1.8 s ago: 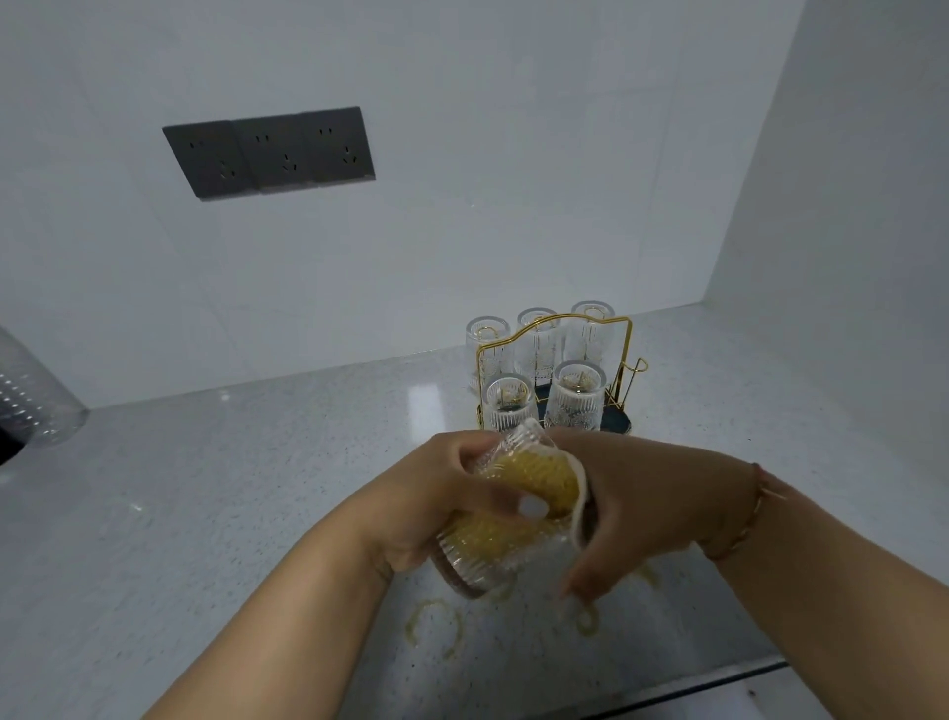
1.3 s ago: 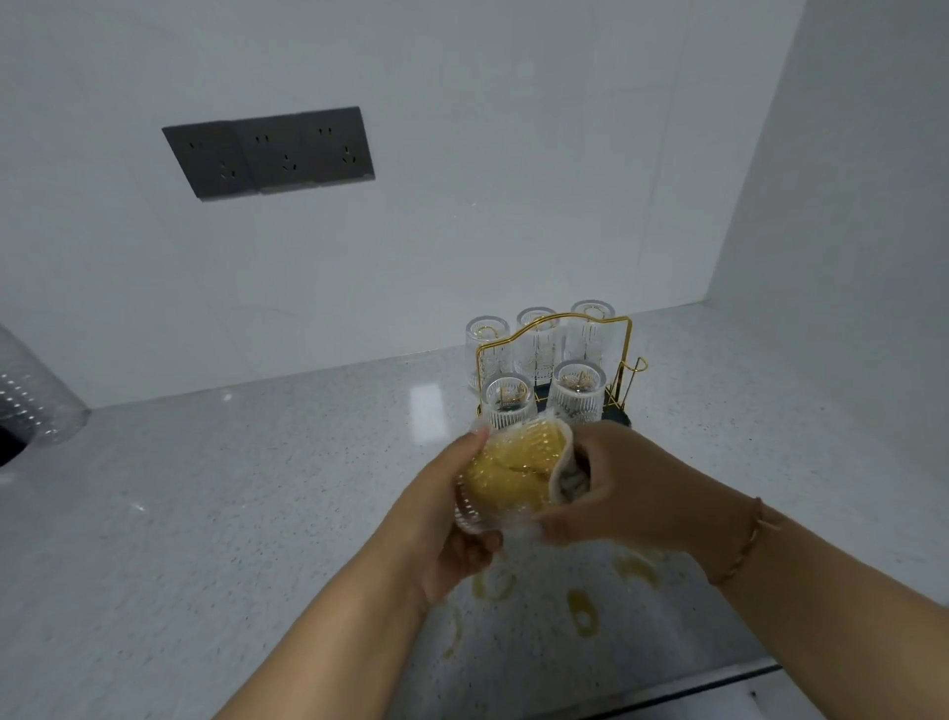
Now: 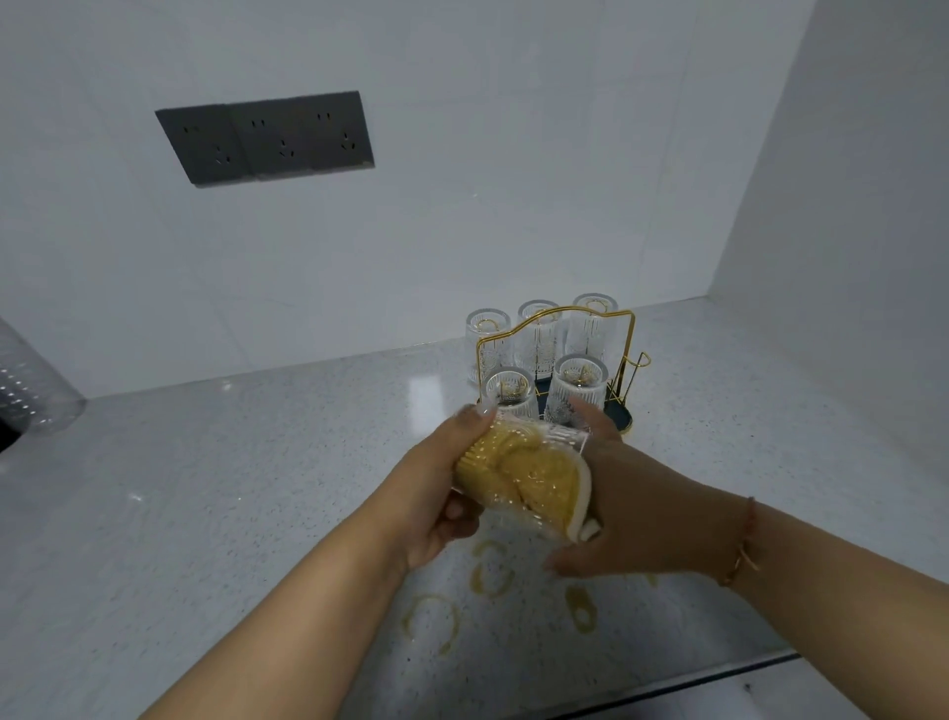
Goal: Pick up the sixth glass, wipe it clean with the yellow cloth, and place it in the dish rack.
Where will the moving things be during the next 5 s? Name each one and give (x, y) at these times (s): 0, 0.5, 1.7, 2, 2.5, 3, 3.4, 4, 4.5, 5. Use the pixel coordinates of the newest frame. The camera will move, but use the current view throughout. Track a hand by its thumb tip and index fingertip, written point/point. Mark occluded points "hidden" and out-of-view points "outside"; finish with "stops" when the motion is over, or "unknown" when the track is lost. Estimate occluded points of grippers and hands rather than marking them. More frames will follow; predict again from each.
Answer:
clear ribbed drinking glass: (519, 472) (530, 462) (531, 487) (519, 472) (531, 446) (533, 458) (540, 464) (545, 461) (545, 468) (525, 444)
yellow cloth: (534, 478) (542, 462) (582, 488) (591, 466) (551, 426) (554, 409) (547, 415) (554, 410) (563, 413) (610, 344)
left hand: (493, 402)/(499, 451) (516, 453)/(510, 405) (525, 543)/(520, 449) (497, 529)/(494, 436) (557, 493)/(515, 424) (536, 451)/(606, 475) (590, 502)/(549, 434) (578, 476)/(565, 438) (570, 460)/(601, 435) (554, 459)/(563, 401)
right hand: (522, 566)/(482, 468) (540, 534)/(515, 456) (551, 506)/(544, 479) (601, 381)/(562, 444) (536, 382)/(565, 423) (529, 375)/(550, 387) (515, 388)/(571, 410) (510, 389)/(567, 403) (536, 385)/(561, 391) (650, 305)/(625, 321)

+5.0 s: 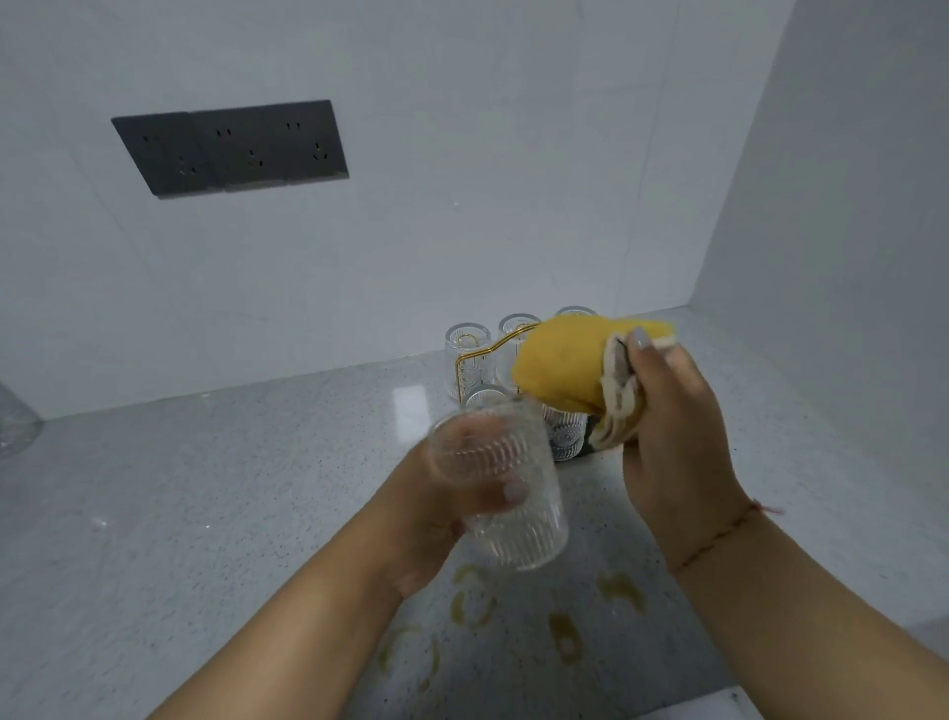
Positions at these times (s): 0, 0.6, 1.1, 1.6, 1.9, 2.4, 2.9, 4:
clear ribbed drinking glass: (501, 482) (479, 411) (504, 439) (499, 430) (523, 432) (566, 474) (609, 436) (623, 392)
yellow cloth: (590, 371) (541, 504) (583, 444) (591, 447) (617, 440) (647, 401) (665, 433) (712, 400)
left hand: (531, 501)/(541, 434) (548, 452)/(488, 373) (572, 483)/(522, 404) (566, 461)/(512, 394) (573, 433)/(521, 391) (585, 455)/(598, 435) (623, 494)/(575, 403) (639, 369)/(601, 364)
right hand: (631, 331)/(605, 348) (567, 450)/(525, 440) (608, 425)/(577, 399) (587, 440)/(580, 417) (615, 439)/(607, 404) (662, 417)/(640, 377) (651, 378)/(659, 425) (688, 407)/(711, 388)

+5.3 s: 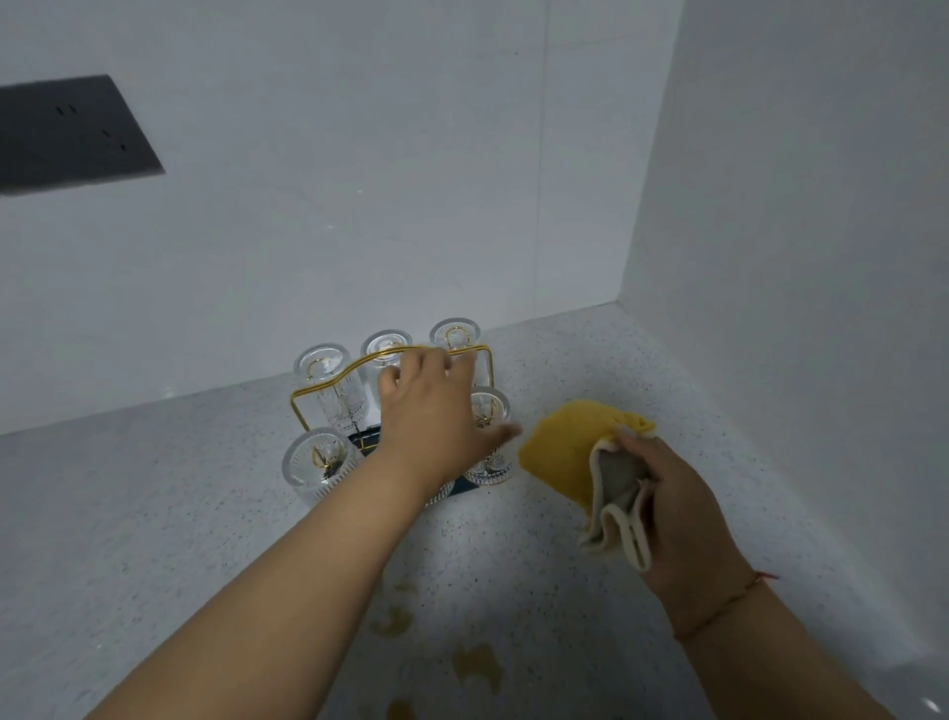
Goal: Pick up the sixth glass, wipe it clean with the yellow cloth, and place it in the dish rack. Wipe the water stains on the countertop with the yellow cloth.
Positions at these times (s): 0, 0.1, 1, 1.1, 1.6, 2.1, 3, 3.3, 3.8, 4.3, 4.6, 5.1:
yellow cloth: (590, 463) (598, 462) (447, 652) (458, 659) (499, 705) (439, 620) (224, 648) (215, 650) outside (315, 707) (476, 616) (437, 677)
left hand: (521, 417)/(474, 350) (525, 393)/(488, 363) (447, 551)/(431, 546) (427, 564)/(417, 576) (200, 643)/(243, 617) outside/(155, 690) outside/(118, 695) outside/(104, 696) outside/(97, 705) outside/(109, 709) outside/(164, 688) outside/(206, 679)
right hand: (613, 432)/(576, 428) (629, 422)/(580, 418) (469, 614)/(469, 587) (458, 617)/(459, 596) (506, 636)/(512, 645) (370, 678)/(436, 596) (200, 638)/(243, 618) (138, 685)/(184, 632) outside outside (448, 656)/(451, 591) outside/(405, 669)

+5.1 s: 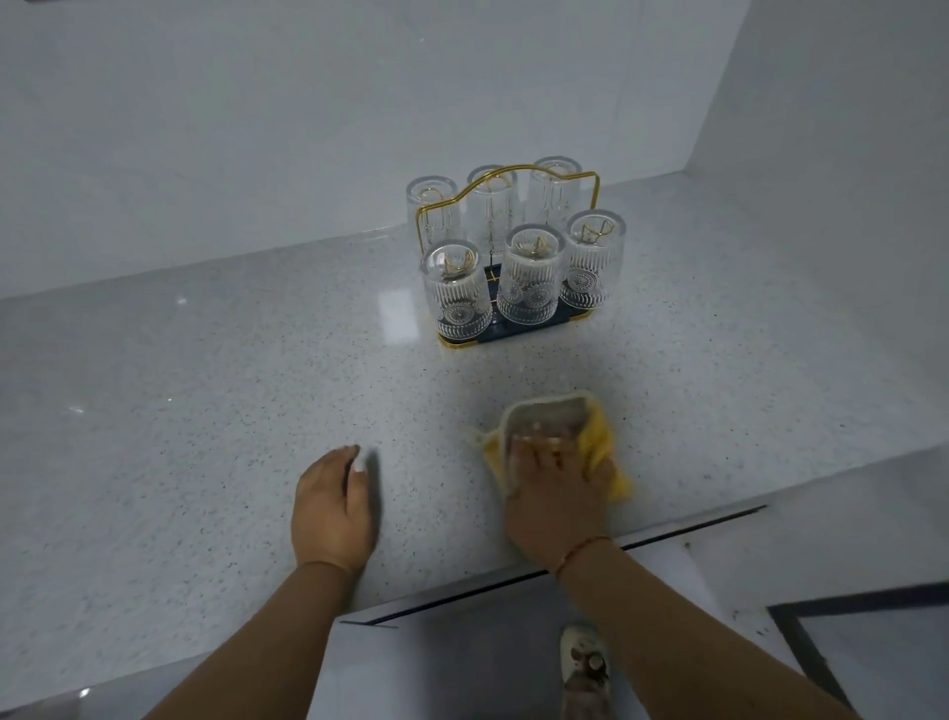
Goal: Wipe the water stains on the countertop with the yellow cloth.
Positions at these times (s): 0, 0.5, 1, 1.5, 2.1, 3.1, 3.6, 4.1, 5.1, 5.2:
yellow cloth: (553, 448) (581, 465) (701, 396) (605, 354) (469, 382) (441, 485) (455, 494) (460, 496) (503, 462) (504, 459)
left hand: (356, 464)/(355, 453) (404, 442)/(397, 433) (463, 413)/(443, 410) (464, 409)/(447, 404) (320, 434)/(330, 421) (399, 472)/(381, 485) (400, 483)/(390, 454) (424, 463)/(419, 457) (443, 437)/(440, 415) (437, 451)/(443, 442)
right hand: (513, 489)/(519, 449) (594, 499)/(587, 492) (667, 402)/(701, 370) (558, 372)/(578, 331) (395, 401)/(430, 364) (460, 484)/(466, 468) (476, 425)/(470, 415) (473, 443)/(489, 433) (540, 419)/(537, 399) (530, 453)/(518, 427)

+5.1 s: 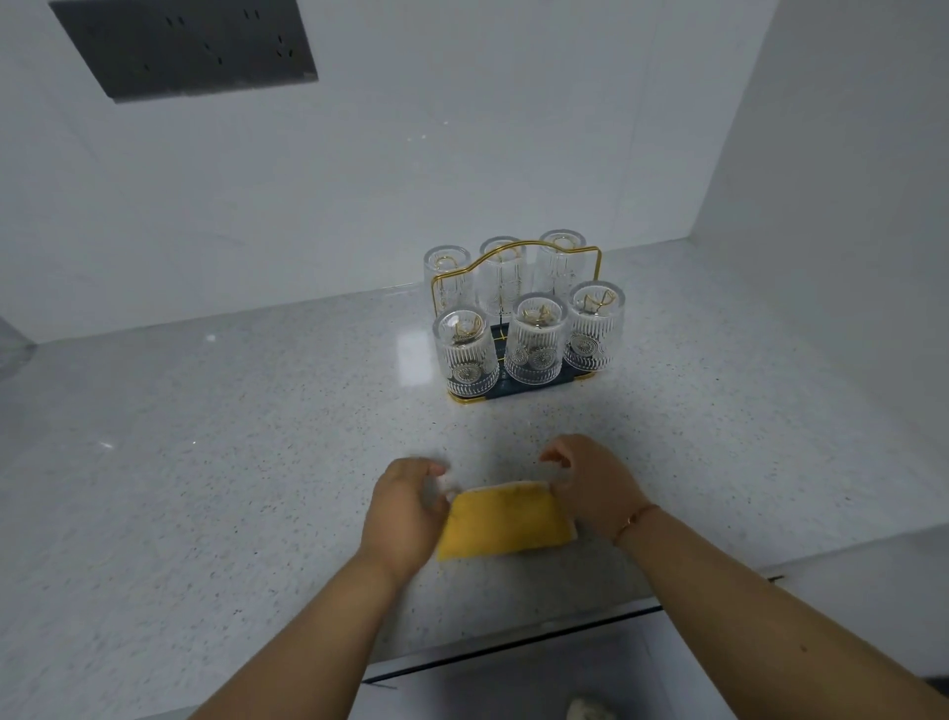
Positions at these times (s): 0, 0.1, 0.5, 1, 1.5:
yellow cloth: (504, 520) (505, 517) (525, 486) (654, 433) (668, 374)
left hand: (447, 492)/(445, 470) (441, 507)/(447, 497) (535, 533)/(509, 477) (652, 466)/(648, 428) (673, 408)/(659, 372)
right hand: (542, 478)/(540, 457) (530, 513)/(520, 484) (552, 545)/(532, 520) (666, 522)/(671, 485) (679, 437)/(685, 430)

